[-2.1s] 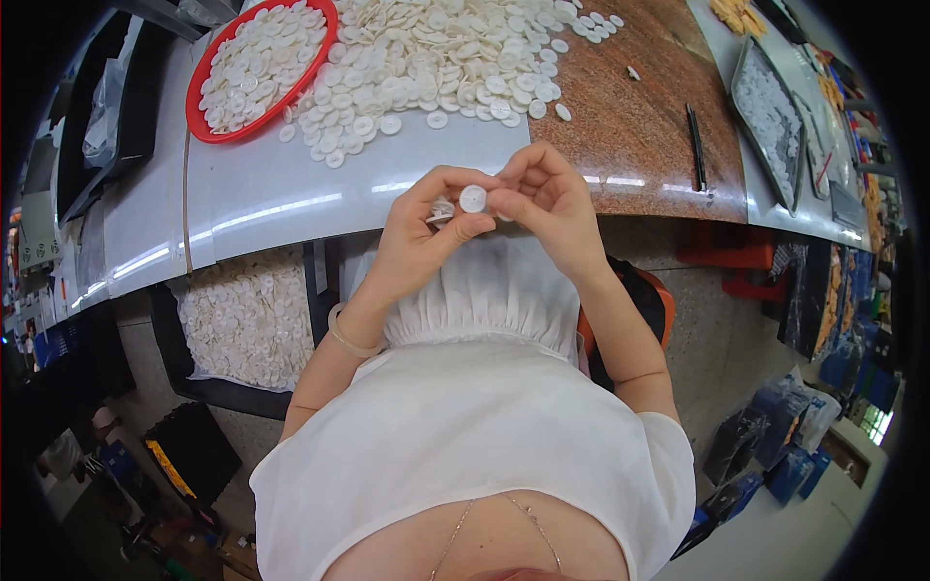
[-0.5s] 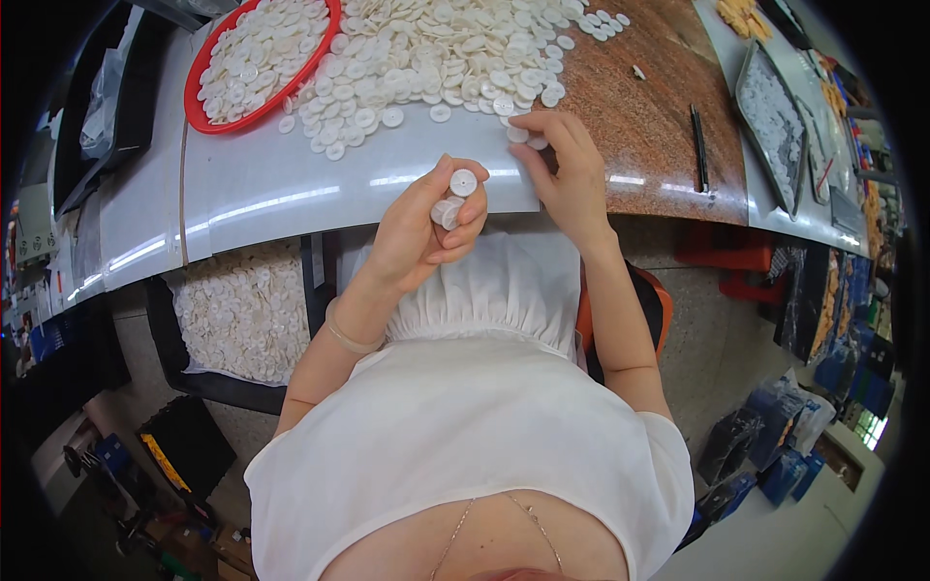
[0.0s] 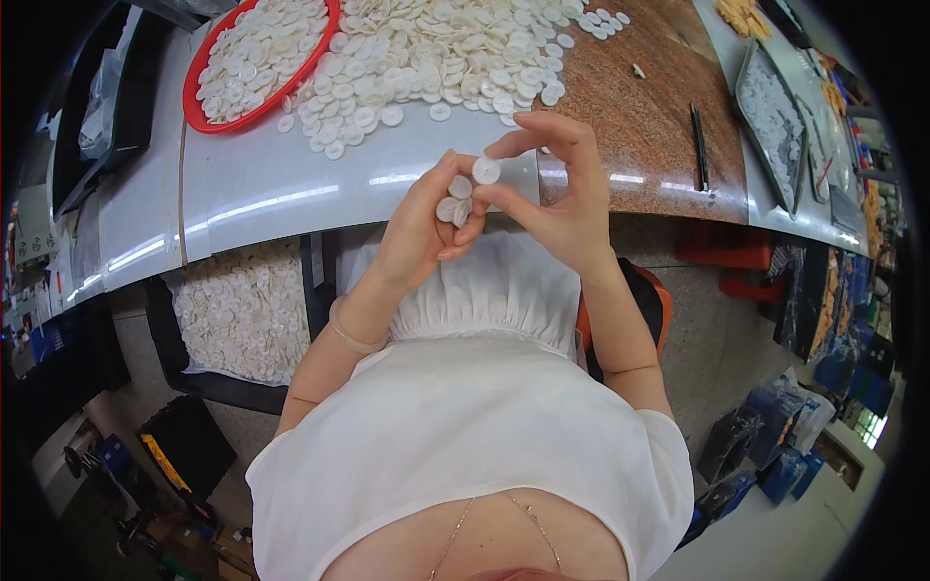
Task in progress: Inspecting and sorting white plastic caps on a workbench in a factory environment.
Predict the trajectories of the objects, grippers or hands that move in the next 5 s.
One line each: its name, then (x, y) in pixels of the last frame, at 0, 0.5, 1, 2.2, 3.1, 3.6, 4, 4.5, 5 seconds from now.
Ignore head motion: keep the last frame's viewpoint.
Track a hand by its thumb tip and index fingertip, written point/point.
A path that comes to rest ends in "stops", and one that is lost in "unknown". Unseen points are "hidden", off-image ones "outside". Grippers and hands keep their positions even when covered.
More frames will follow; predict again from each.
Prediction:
handful of white plastic caps: (455, 205) (454, 206) (458, 215) (277, 98) hidden hidden hidden hidden hidden
handful of white plastic caps: hidden hidden hidden hidden (405, 181) (409, 191) (437, 215) (421, 225) (430, 226)
white plastic cap: (544, 139) (550, 139) (485, 177) hidden hidden hidden hidden hidden hidden
white plastic cap: hidden hidden hidden (517, 142) (436, 167) hidden hidden hidden hidden
white plastic cap: hidden hidden hidden (486, 128) (486, 128) (489, 125) (462, 148) (452, 158) hidden
left hand: (444, 156)/(488, 174) (448, 159)/(492, 182) (450, 150)/(499, 184) (259, 57)/(279, 46) (428, 180)/(458, 156) (420, 154)/(431, 163) (438, 147)/(453, 189) (431, 164)/(469, 147) (449, 171)/(475, 150)
right hand: (489, 191)/(521, 124) (547, 153)/(555, 129) (493, 187)/(518, 132) (509, 150)/(521, 132) (491, 152)/(494, 115) (491, 139)/(494, 121) (484, 157)/(497, 138) (497, 164)/(494, 139) (498, 201)/(505, 184)

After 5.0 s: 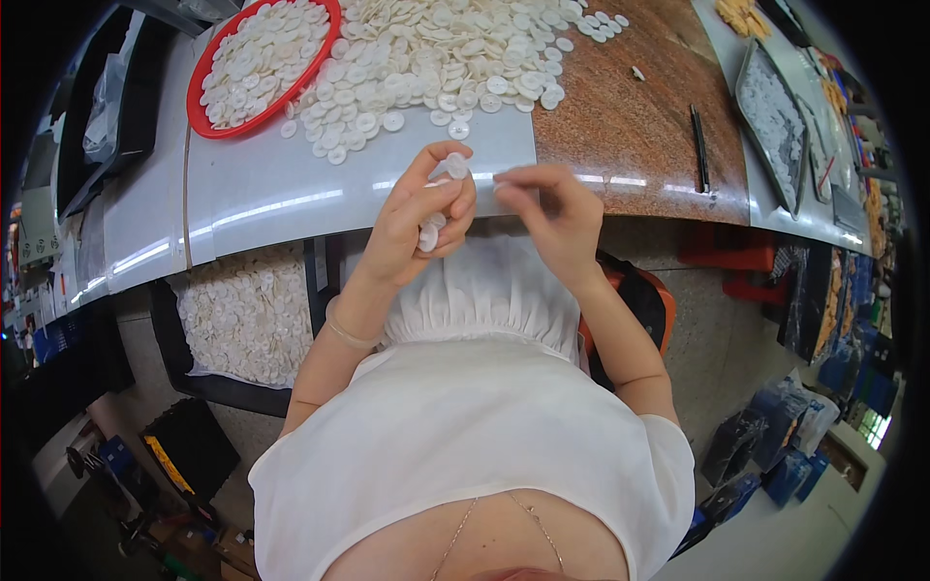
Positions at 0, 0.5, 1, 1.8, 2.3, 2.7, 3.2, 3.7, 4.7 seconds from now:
handful of white plastic caps: (430, 229) (448, 220) (420, 200) (443, 216) (449, 209) (458, 217) (446, 219) stops
white plastic cap: hidden hidden (495, 170) (495, 170) (524, 185) (485, 182) (471, 174) hidden hidden
white plastic cap: hidden hidden (482, 125) (482, 125) (482, 125) (482, 125) (504, 155) (524, 184) (472, 171)
left hand: (449, 175)/(474, 154) (446, 168)/(493, 176) (413, 161)/(448, 159) (441, 156)/(492, 180) (446, 154)/(490, 181) (459, 163)/(498, 203) (447, 160)/(499, 184) (454, 163)/(489, 185) (435, 152)/(491, 173)
right hand: (498, 204)/(505, 187) (495, 138)/(489, 122) (495, 219)/(491, 188) (511, 171)/(515, 149) (519, 194)/(521, 172) (498, 170)/(504, 144) (505, 183)/(492, 159) (524, 187)/(539, 169) (523, 128)/(530, 94)

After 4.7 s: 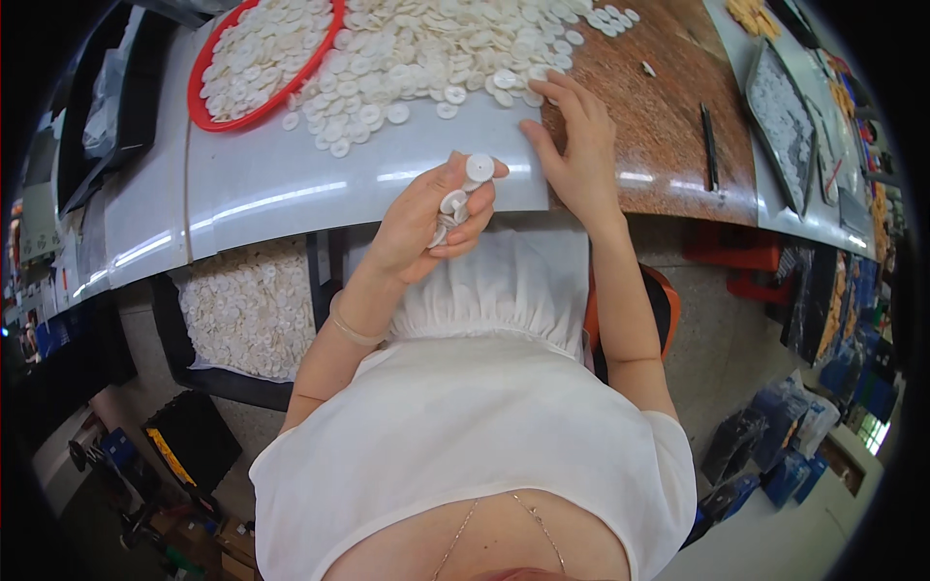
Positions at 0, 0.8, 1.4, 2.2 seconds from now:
handful of white plastic caps: (453, 209) (177, 120) (157, 339) hidden
left hand: (442, 146)/(499, 169) (157, 100)/(172, 76) (127, 351)/(129, 341) (107, 336)/(108, 333)

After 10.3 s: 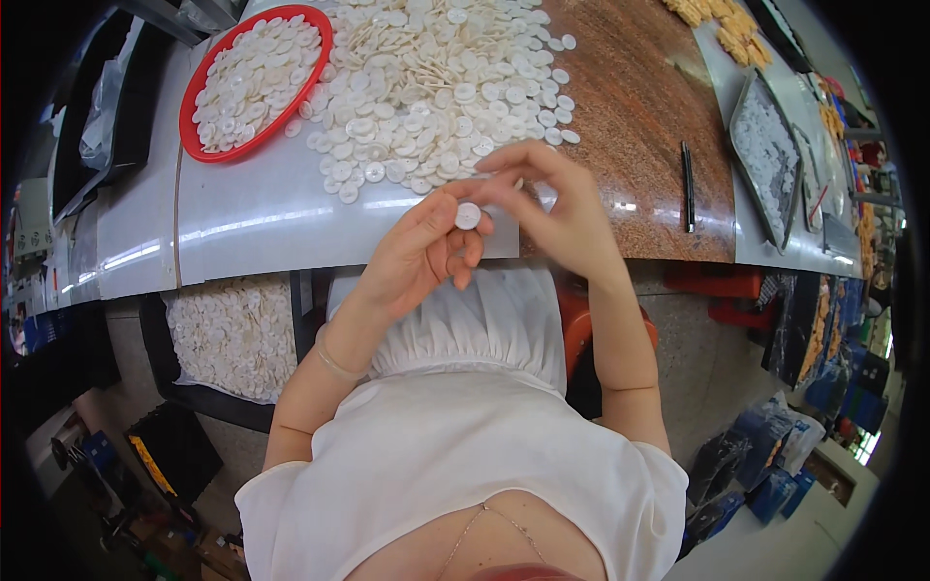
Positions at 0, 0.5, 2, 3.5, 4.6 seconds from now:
white plastic cap: (468, 216) (440, 205) hidden hidden hidden
white plastic cap: hidden hidden (437, 195) (435, 222) hidden
left hand: (445, 193)/(486, 194) (399, 183)/(463, 182) (452, 218)/(436, 180) (429, 209)/(450, 203) (414, 208)/(443, 192)
right hand: (496, 190)/(491, 167) (475, 100)/(471, 88) (507, 190)/(519, 172) (469, 185)/(478, 169) (458, 218)/(484, 161)

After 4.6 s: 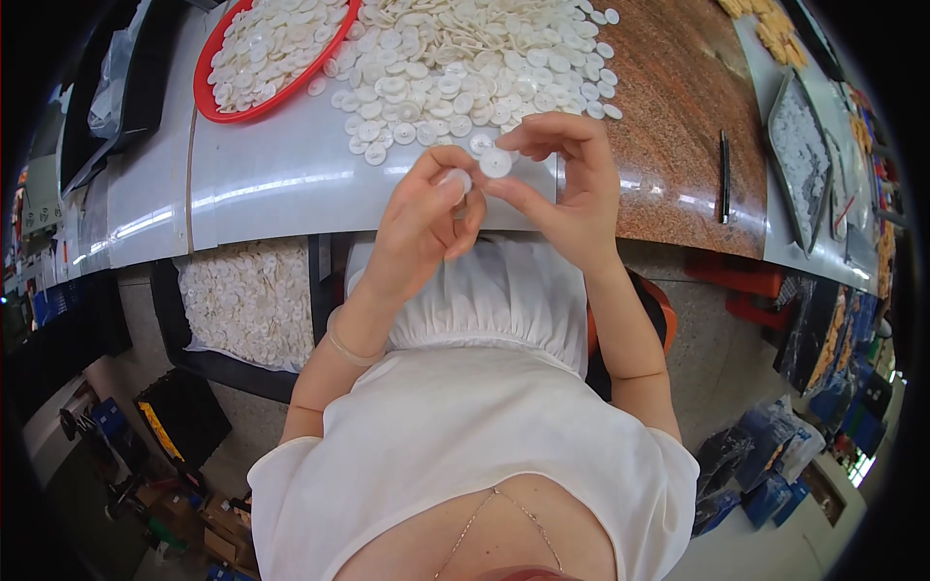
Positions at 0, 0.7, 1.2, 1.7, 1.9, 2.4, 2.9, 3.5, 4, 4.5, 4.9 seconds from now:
handful of white plastic caps: (456, 183) (411, 184) (419, 233) (420, 235) (396, 226) (344, 205) (408, 232) (413, 231) (383, 217) (437, 247) (422, 234)
white plastic cap: (496, 161) (421, 158) hidden hidden hidden hidden hidden hidden hidden hidden hidden
white plastic cap: hidden hidden hidden hidden hidden (407, 181) (420, 186) (424, 200) hidden hidden hidden
white plastic cap: hidden hidden hidden hidden hidden hidden hidden hidden (477, 212) (465, 200) (448, 188)
left hand: (449, 172)/(479, 157) (394, 165)/(444, 145) (411, 178)/(444, 192) (417, 194)/(468, 177) (409, 197)/(460, 173) (315, 162)/(339, 177) (395, 174)/(449, 189) (392, 171)/(453, 196) (358, 157)/(392, 179) (441, 193)/(483, 228) (421, 178)/(476, 194)
right hand: (494, 186)/(527, 127) (471, 202)/(465, 176) (488, 177)/(494, 158) (482, 181)/(486, 161) (457, 194)/(450, 178) (428, 199)/(431, 173) (426, 204)/(437, 132) (473, 167)/(471, 151) (481, 238)/(480, 219) (484, 190)/(491, 160) (485, 218)/(482, 184)

